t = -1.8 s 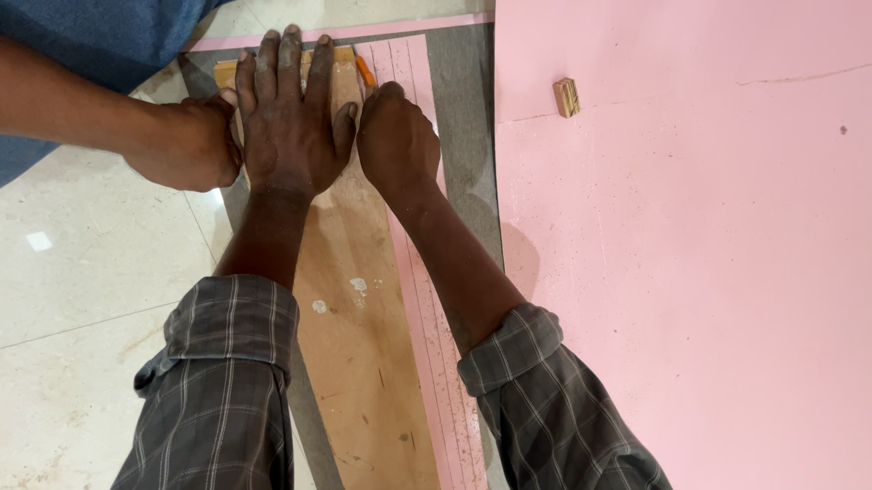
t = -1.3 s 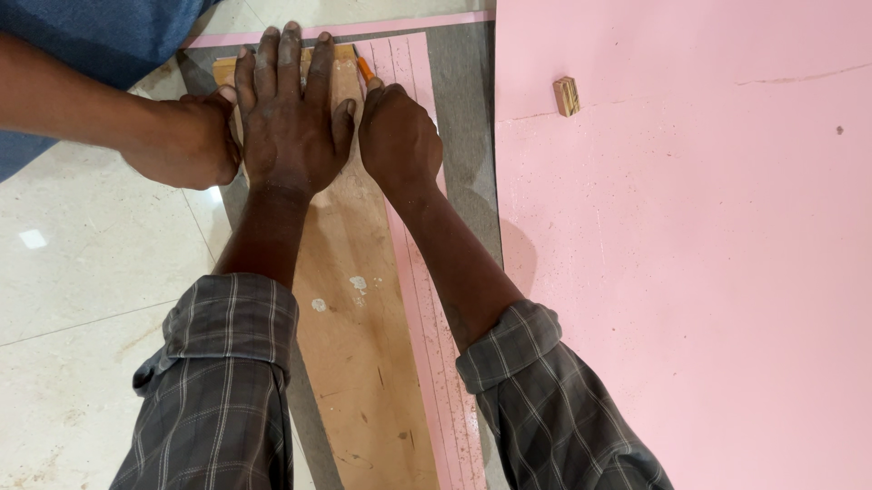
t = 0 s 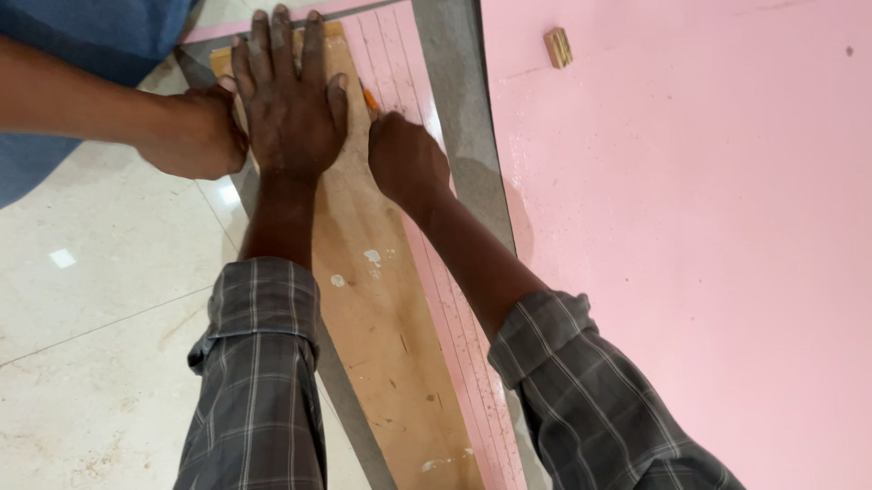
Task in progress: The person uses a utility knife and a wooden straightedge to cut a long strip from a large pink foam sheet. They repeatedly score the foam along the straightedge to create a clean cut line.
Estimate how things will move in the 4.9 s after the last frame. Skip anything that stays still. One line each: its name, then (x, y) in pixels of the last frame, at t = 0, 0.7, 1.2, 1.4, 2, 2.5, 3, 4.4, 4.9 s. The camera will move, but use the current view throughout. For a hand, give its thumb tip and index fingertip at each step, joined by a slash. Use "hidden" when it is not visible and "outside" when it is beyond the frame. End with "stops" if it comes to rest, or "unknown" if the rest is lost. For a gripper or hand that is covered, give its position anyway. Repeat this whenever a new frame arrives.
orange utility knife: (372, 102) (406, 146) (354, 51) (352, 51) (352, 43) (366, 88) (417, 260) (382, 277) (405, 230)
left hand: (341, 77)/(308, 14) (339, 79)/(307, 16) (338, 77)/(307, 14) (340, 76)/(307, 14) (340, 78)/(307, 14) (341, 76)/(307, 12) (339, 76)/(306, 14) (378, 245)/(359, 210) (383, 245)/(365, 207)
right hand: (380, 127)/(389, 140) (418, 154)/(410, 183) (366, 55)/(359, 100) (365, 58)/(360, 103) (360, 50)/(367, 94) (375, 95)/(381, 132) (426, 272)/(429, 296) (385, 294)/(395, 277) (416, 255)/(404, 255)

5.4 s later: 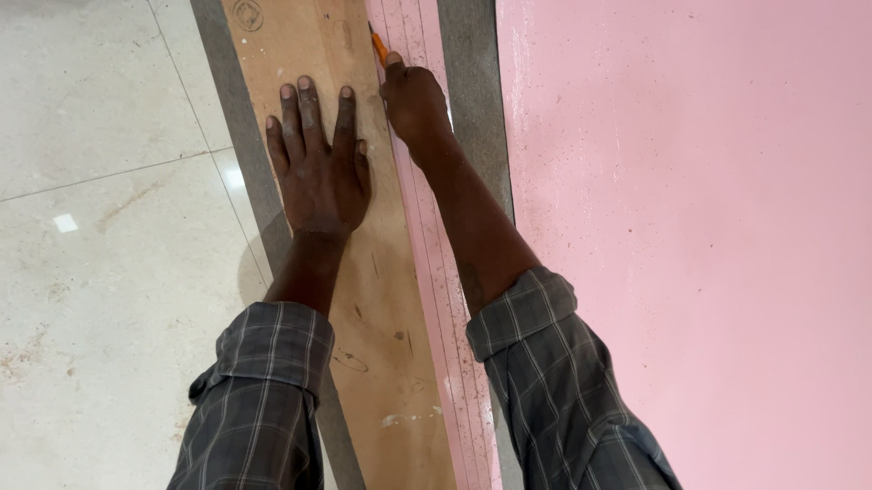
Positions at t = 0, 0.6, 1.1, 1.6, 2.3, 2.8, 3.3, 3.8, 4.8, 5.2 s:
orange utility knife: (381, 50) (395, 122) (430, 316) (411, 108) (389, 96) (432, 341) (430, 263) (390, 84) (441, 381) (444, 398)
right hand: (394, 54)/(381, 100) (405, 136)/(406, 175) (433, 324)/(432, 348) (421, 117)/(412, 146) (399, 100)/(399, 142) (438, 359)/(435, 377) (440, 279)/(437, 301) (400, 86)/(394, 141) (444, 389)/(446, 417) (452, 409)/(451, 437)

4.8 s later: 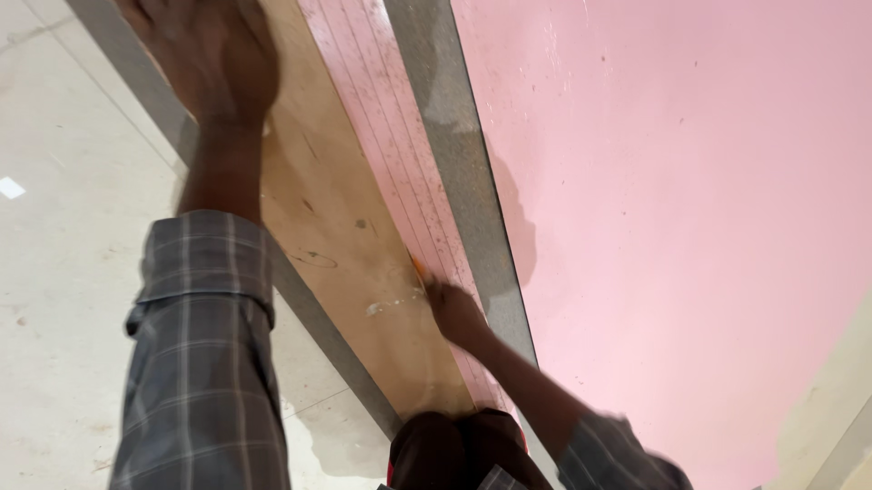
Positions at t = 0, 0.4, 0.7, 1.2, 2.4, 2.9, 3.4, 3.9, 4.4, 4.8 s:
orange utility knife: (421, 269) (427, 285) (429, 272) (379, 160) (470, 356) (386, 182) (390, 189) (461, 367) (464, 365) (451, 337)
right hand: (425, 276)/(432, 301) (436, 294)/(441, 319) (443, 284)/(438, 302) (390, 166)/(387, 193) (479, 367)/(478, 381) (399, 189)/(398, 218) (401, 202)/(402, 219) (467, 376)/(466, 384) (474, 377)/(474, 392) (462, 346)/(458, 347)

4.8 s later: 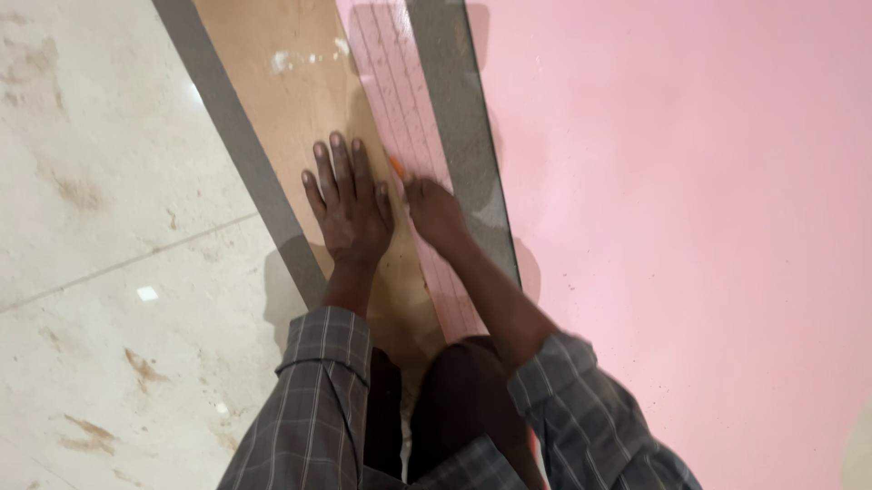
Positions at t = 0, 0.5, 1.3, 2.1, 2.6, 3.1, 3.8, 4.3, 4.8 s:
orange utility knife: (399, 169) (389, 143) (451, 337) (378, 117) (420, 244) (456, 353) (456, 349) (432, 274) (431, 267)
left hand: (379, 183)/(356, 144) (380, 179)/(356, 143) (382, 179)/(356, 147) (377, 182)/(354, 143) (379, 181)/(357, 154) (383, 194)/(357, 173) (431, 328)/(407, 296) stops
right hand: (410, 175)/(410, 193) (403, 149)/(405, 180) (459, 347)/(460, 357) (390, 123)/(389, 158) (429, 258)/(430, 280) (464, 366)/(464, 378) (469, 362)/(465, 368) (441, 280)/(437, 293) (440, 271)/(437, 285)

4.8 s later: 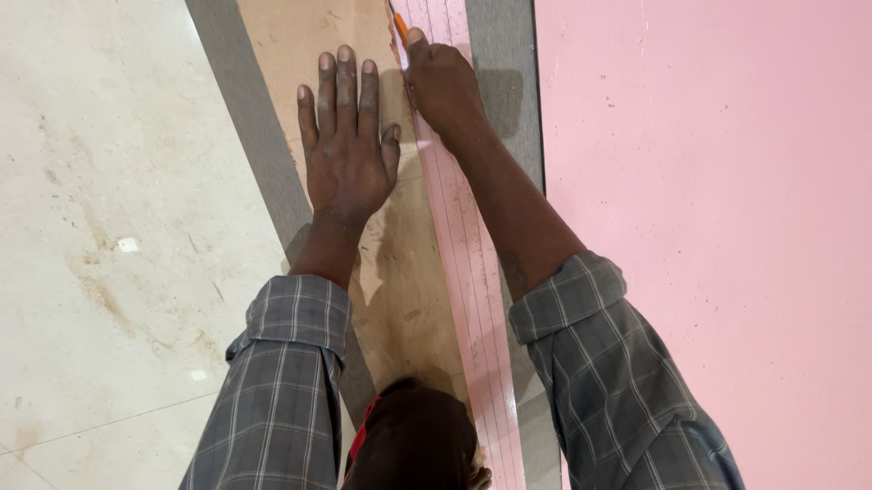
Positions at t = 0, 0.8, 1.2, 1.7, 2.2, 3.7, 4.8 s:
orange utility knife: (402, 27) outside (419, 105) (456, 302) (473, 266) (466, 358) (433, 199)
right hand: (415, 26)/(411, 76) (402, 5)/(400, 45) (433, 117)/(432, 164) (464, 313)/(464, 333) (484, 277)/(474, 289) (476, 372)/(474, 388) (447, 206)/(437, 240)

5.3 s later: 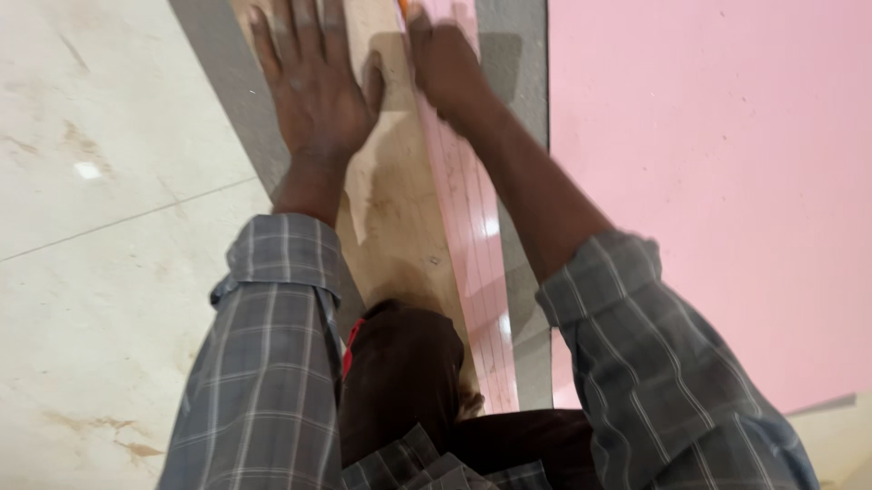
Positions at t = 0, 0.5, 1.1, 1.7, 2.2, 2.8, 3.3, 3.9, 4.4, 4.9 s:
orange utility knife: (405, 8) (459, 280) (414, 40) (405, 39) (466, 304) (491, 314) (463, 359) (463, 359) (461, 358) (459, 379)
left hand: (374, 50)/outside (376, 53)/outside (376, 46)/outside (375, 47)/outside (348, 73)/(319, 31) (427, 219)/(399, 171) (416, 214)/(389, 168) (447, 298)/(426, 264) (442, 295)/(424, 265) (435, 293)/(424, 263)
right hand: (417, 20)/(421, 76) (468, 290)/(466, 310) (431, 49)/(424, 110) (417, 53)/(418, 94) (469, 310)/(466, 325) (498, 329)/(489, 344) (455, 381)/(468, 378) (443, 383)/(471, 374) (451, 381)/(463, 367) (459, 394)/(473, 384)

